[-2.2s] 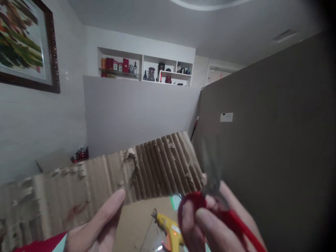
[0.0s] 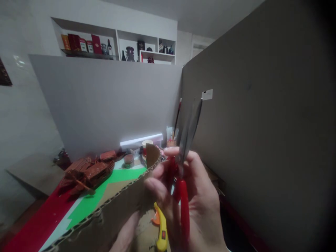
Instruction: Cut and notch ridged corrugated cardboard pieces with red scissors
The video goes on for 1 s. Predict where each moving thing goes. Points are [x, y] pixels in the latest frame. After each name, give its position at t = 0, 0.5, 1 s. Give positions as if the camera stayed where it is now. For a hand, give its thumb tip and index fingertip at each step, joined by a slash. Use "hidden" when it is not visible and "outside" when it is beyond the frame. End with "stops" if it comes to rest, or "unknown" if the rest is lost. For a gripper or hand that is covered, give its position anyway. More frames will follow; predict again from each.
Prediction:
ridged corrugated cardboard strip: [108, 217] [88, 225] [69, 199]
red-handled scissors: [181, 172] [171, 181] [173, 186]
right hand: [149, 178]/[163, 155] [150, 185]/[155, 165] [142, 192]/[152, 171]

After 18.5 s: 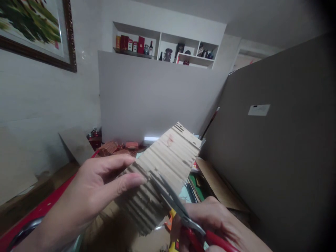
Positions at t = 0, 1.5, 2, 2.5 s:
ridged corrugated cardboard strip: [160, 172] [165, 181] hidden hidden
red-handled scissors: [189, 223] [199, 212] [203, 241] [184, 243]
right hand: outside [229, 223]/[182, 229] [196, 245]/[199, 241] outside/[186, 242]

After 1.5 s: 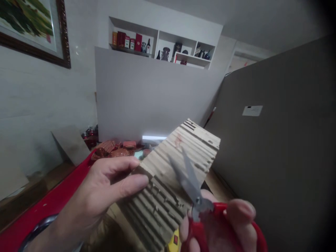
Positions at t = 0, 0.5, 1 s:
red-handled scissors: [200, 206] [200, 234] [183, 238]
right hand: [228, 215]/[183, 223] [195, 239]/[197, 235] outside/[185, 237]

